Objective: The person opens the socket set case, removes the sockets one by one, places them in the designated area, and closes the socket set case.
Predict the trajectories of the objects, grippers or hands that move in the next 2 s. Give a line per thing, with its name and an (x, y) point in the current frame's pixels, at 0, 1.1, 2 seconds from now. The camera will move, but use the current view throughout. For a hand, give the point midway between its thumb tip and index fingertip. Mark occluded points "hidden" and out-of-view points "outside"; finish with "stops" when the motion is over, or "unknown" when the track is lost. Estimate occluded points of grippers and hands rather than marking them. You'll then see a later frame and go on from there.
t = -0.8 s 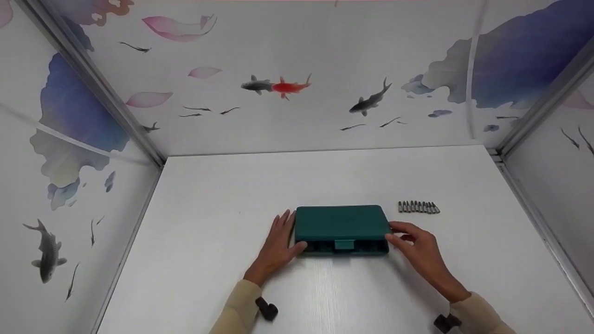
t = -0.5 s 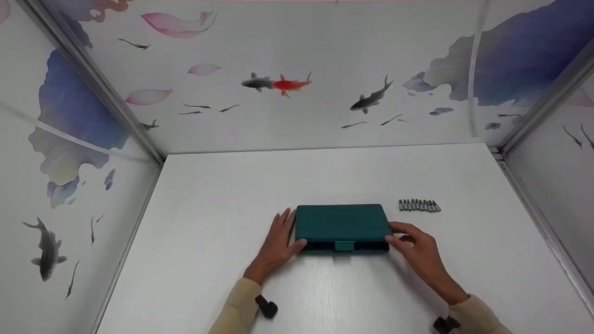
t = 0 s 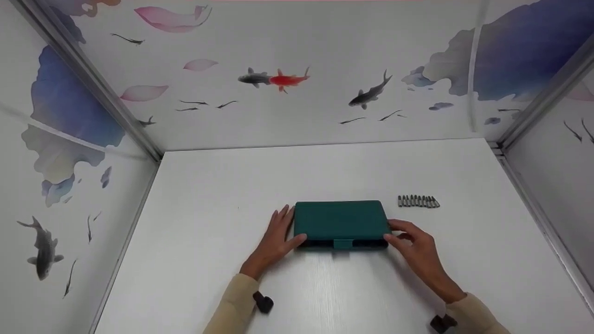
right hand: (388, 229) (384, 234) (349, 238)

